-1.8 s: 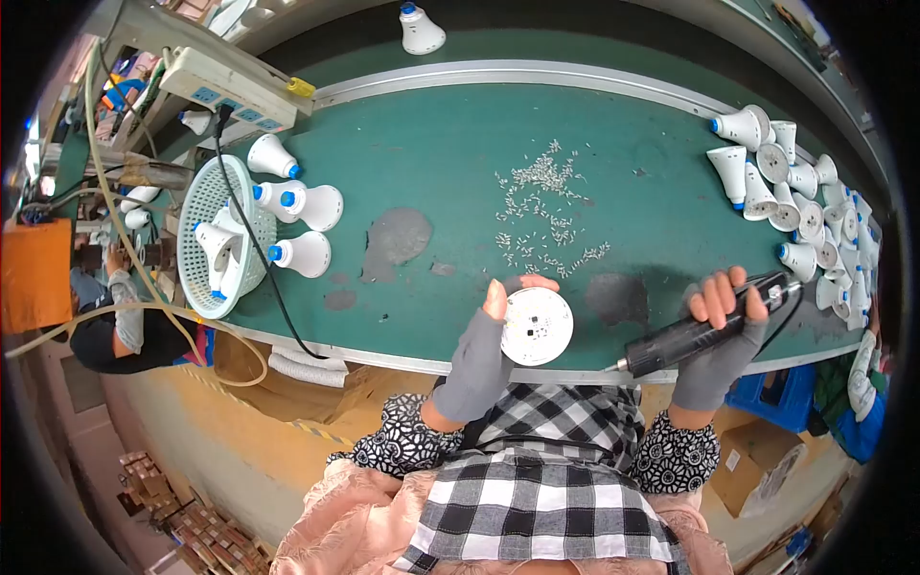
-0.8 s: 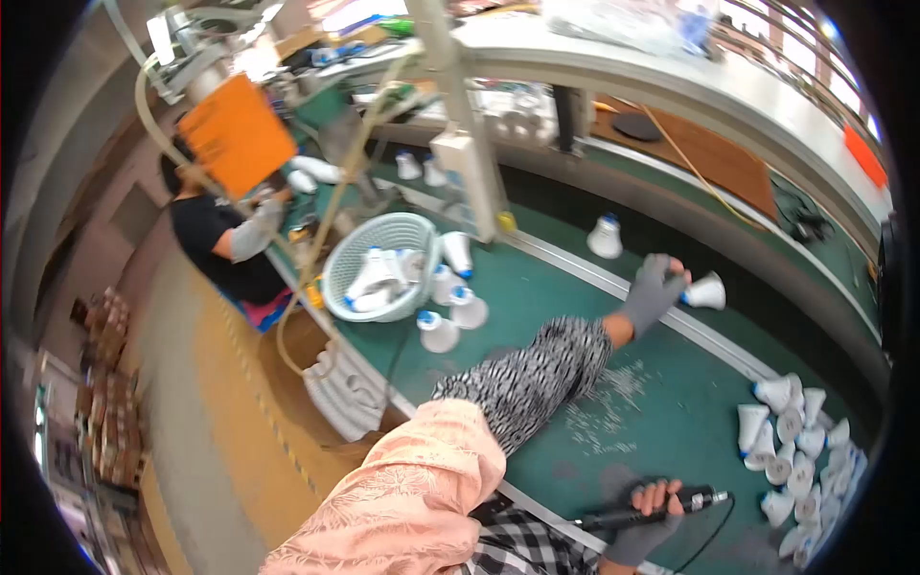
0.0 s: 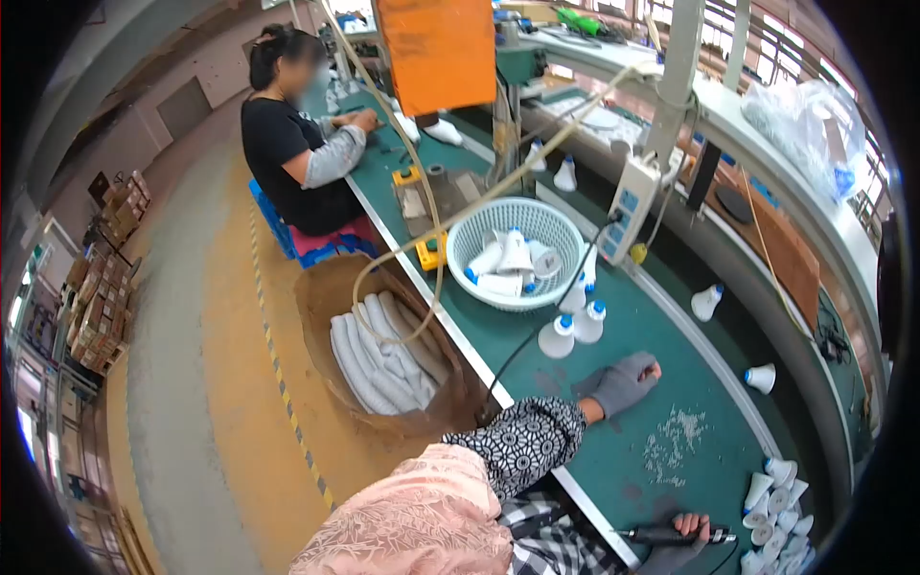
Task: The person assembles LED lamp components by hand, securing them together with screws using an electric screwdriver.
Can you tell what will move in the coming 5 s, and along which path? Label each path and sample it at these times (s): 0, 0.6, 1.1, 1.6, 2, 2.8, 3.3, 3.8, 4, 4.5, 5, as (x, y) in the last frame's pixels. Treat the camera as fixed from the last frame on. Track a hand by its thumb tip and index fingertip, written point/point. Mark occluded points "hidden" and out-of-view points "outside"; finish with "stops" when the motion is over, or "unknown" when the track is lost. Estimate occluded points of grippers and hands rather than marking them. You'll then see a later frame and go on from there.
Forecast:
black electric screwdriver: (676, 535) (676, 537) (679, 535) (682, 533) (684, 532) (683, 524) (673, 525) (719, 535) (714, 519) (709, 513) (705, 538)
white LED lamp body with blue base: (706, 302) (706, 302) (706, 302) (706, 302) (720, 307) (674, 497) (664, 499) (631, 472) (631, 487) (624, 486) (627, 517)

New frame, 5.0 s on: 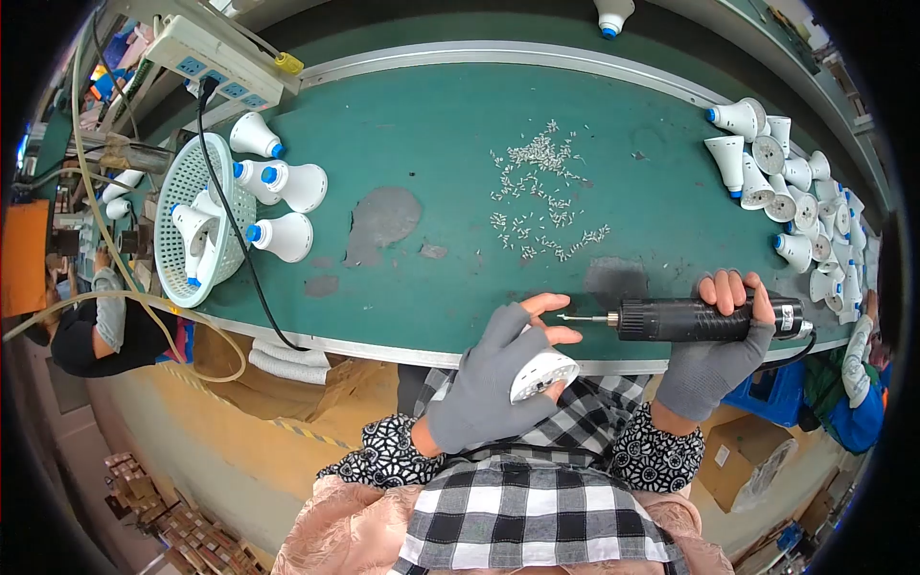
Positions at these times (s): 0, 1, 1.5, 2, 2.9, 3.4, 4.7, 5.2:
black electric screwdriver: (704, 319) (716, 338) (733, 377) (700, 416) (710, 411) (626, 332) (699, 300) (728, 359)
white LED lamp body with blue base: (542, 374) (547, 383) (528, 360) (530, 357) (539, 359) (560, 320) (523, 344) (535, 379)
left hand: (557, 383)/(573, 340) (555, 387)/(584, 346) (554, 371)/(551, 335) (552, 364)/(546, 332) (558, 366)/(550, 334) (563, 332)/(560, 280) (544, 361)/(548, 310) (554, 406)/(582, 345)
right hand: (764, 293)/(757, 283) (773, 322)/(770, 302) (794, 382)/(795, 354) (747, 452)/(771, 408) (721, 434)/(755, 399) (586, 346)/(589, 290) (749, 288)/(753, 269) (777, 375)/(790, 347)

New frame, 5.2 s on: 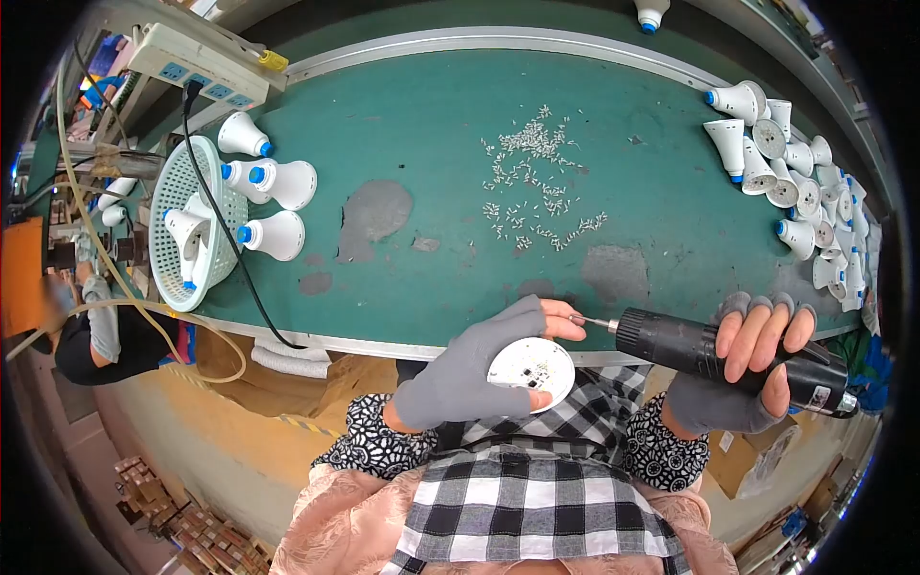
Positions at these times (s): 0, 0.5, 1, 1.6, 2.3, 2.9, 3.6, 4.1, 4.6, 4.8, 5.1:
black electric screwdriver: (730, 355) (731, 353) (735, 353) (729, 391) (706, 409) (719, 394) (648, 308) (676, 227) (689, 251) (698, 278) (698, 286)
white LED lamp body with blue base: (530, 375) (540, 374) (545, 377) (534, 341) (539, 346) (547, 349) (536, 363) (471, 306) (503, 322) (523, 342) (529, 347)
left hand: (550, 403)/(579, 339) (551, 391)/(582, 337) (548, 385)/(584, 340) (559, 357)/(553, 314) (554, 359)/(553, 315) (562, 361)/(561, 322) (550, 384)/(552, 322) (495, 323)/(503, 282) (521, 337)/(523, 286) (528, 347)/(550, 303) (533, 352)/(558, 309)
right hand: (781, 374)/(794, 343) (785, 362)/(795, 331) (779, 363)/(793, 327) (786, 410)/(796, 381) (748, 449)/(778, 403) (735, 422)/(770, 378) (601, 340)/(609, 293) (717, 205)/(713, 195) (758, 221)/(744, 213) (764, 242)/(752, 237) (767, 252)/(754, 243)

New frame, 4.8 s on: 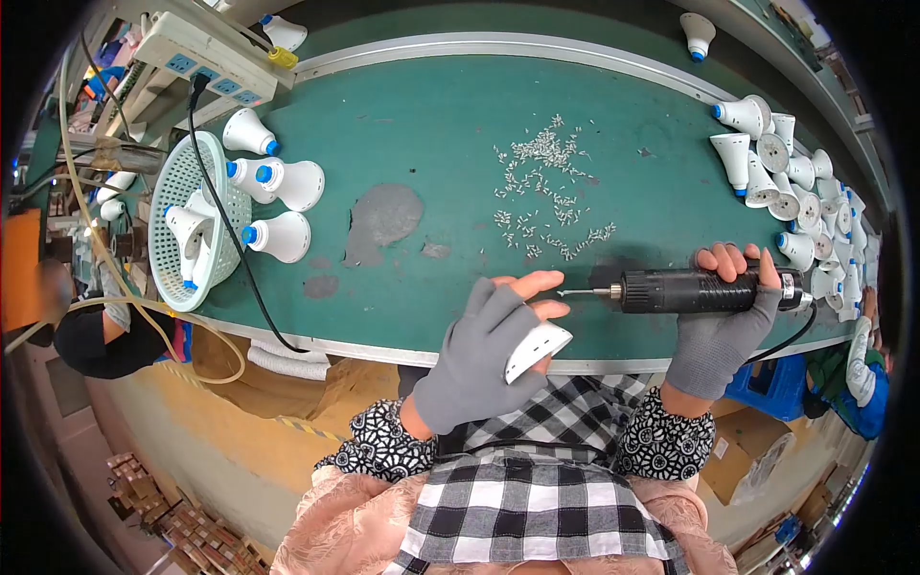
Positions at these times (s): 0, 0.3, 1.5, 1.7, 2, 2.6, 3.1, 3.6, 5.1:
black electric screwdriver: (704, 290) (705, 298) (739, 330) (735, 379) (717, 396) (712, 403) (705, 421) (708, 417) (740, 318)
white LED lamp body with blue base: (535, 351) (538, 353) (525, 352) (519, 332) (522, 335) (529, 340) (529, 339) (533, 343) (741, 82)
left hand: (539, 356)/(563, 313) (543, 361)/(571, 319) (559, 374)/(563, 321) (555, 350)/(542, 302) (555, 350)/(541, 304) (560, 347)/(549, 310) (558, 341)/(547, 313) (558, 345)/(549, 316) (305, 36)/(311, 18)
right hand: (769, 258)/(757, 252) (771, 267)/(760, 258) (812, 333)/(806, 304) (806, 397)/(803, 366) (777, 421)/(784, 388) (761, 449)/(783, 396) (738, 467)/(772, 423) (733, 453)/(764, 409) (743, 300)/(741, 294)

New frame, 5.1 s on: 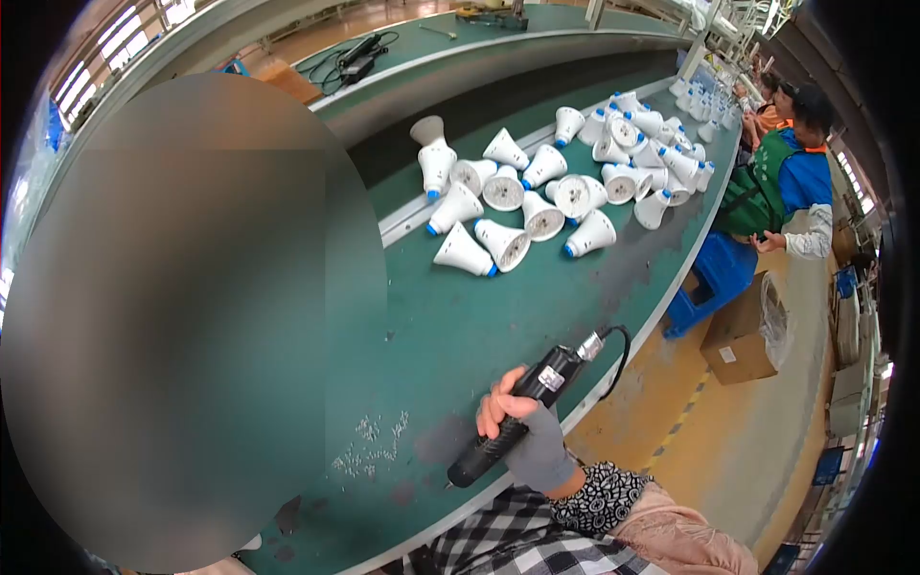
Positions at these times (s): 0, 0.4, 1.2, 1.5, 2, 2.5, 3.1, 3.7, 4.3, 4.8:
black electric screwdriver: (520, 411) (487, 461) (449, 502) (441, 509) (462, 460) (403, 431) (446, 431) (485, 442) (483, 453) (512, 466)
white LED lamp body with blue base: hidden (243, 423) (375, 545) (366, 543) (344, 545) (362, 542) (348, 547) (375, 558) (394, 554) (388, 548)
left hand: (157, 375)/(152, 355) (230, 381)/(255, 373) (425, 535)/(376, 487) (399, 523)/(382, 489) (356, 529)/(367, 509) (386, 527)/(390, 509) (384, 531)/(375, 501) (414, 541)/(397, 509) (424, 537)/(410, 511) (415, 531)/(407, 507)
right hand: (507, 401)/(510, 392) (478, 444)/(472, 428) (424, 521)/(410, 480) (417, 529)/(404, 487) (475, 438)/(474, 411) (404, 408)/(406, 394) (462, 386)/(458, 384) (515, 394)/(503, 385) (511, 417)/(499, 396) (556, 440)/(545, 414)

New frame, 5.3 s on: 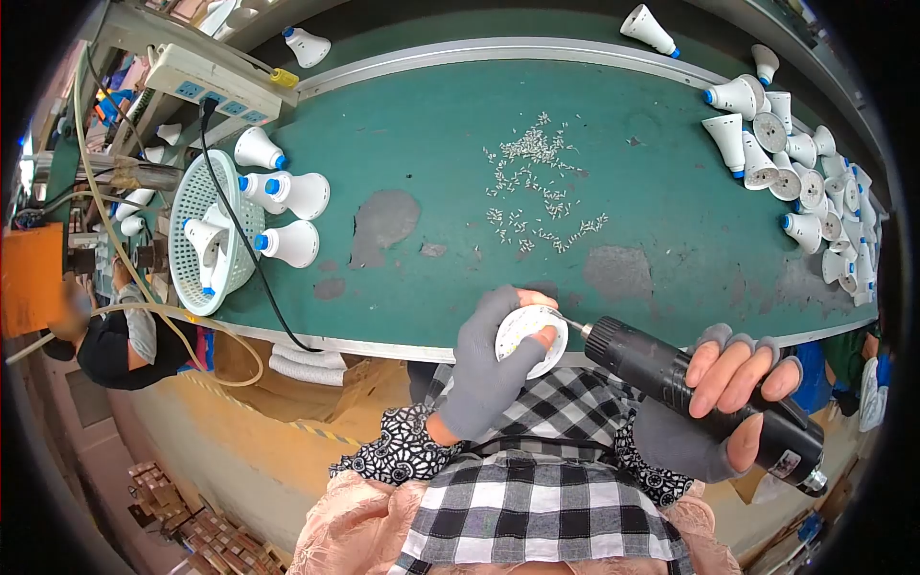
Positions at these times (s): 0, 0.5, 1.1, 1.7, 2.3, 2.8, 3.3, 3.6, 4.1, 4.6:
black electric screwdriver: (704, 400) (698, 402) (726, 378) (637, 297) (653, 218) (684, 243) (698, 283) (702, 291) (723, 301) (735, 356)
white LED lamp body with blue base: (530, 341) (535, 342) (543, 342) (550, 349) (485, 313) (503, 314) (532, 354) (531, 356) (537, 368) (520, 338)
left hand: (546, 333)/(545, 311) (551, 337)/(551, 313) (554, 332)/(555, 305) (567, 369)/(571, 309) (509, 319)/(510, 288) (519, 320)/(521, 279) (547, 360)/(566, 318) (544, 360)/(565, 319) (542, 370)/(571, 334) (547, 349)/(543, 311)
right hand: (760, 429)/(781, 383) (746, 439)/(775, 392) (777, 402)/(793, 364) (595, 339)/(591, 292) (682, 189)/(684, 174) (742, 211)/(728, 207) (758, 244)/(748, 239) (763, 254)/(754, 246) (787, 280)/(782, 253) (806, 358)/(807, 331)

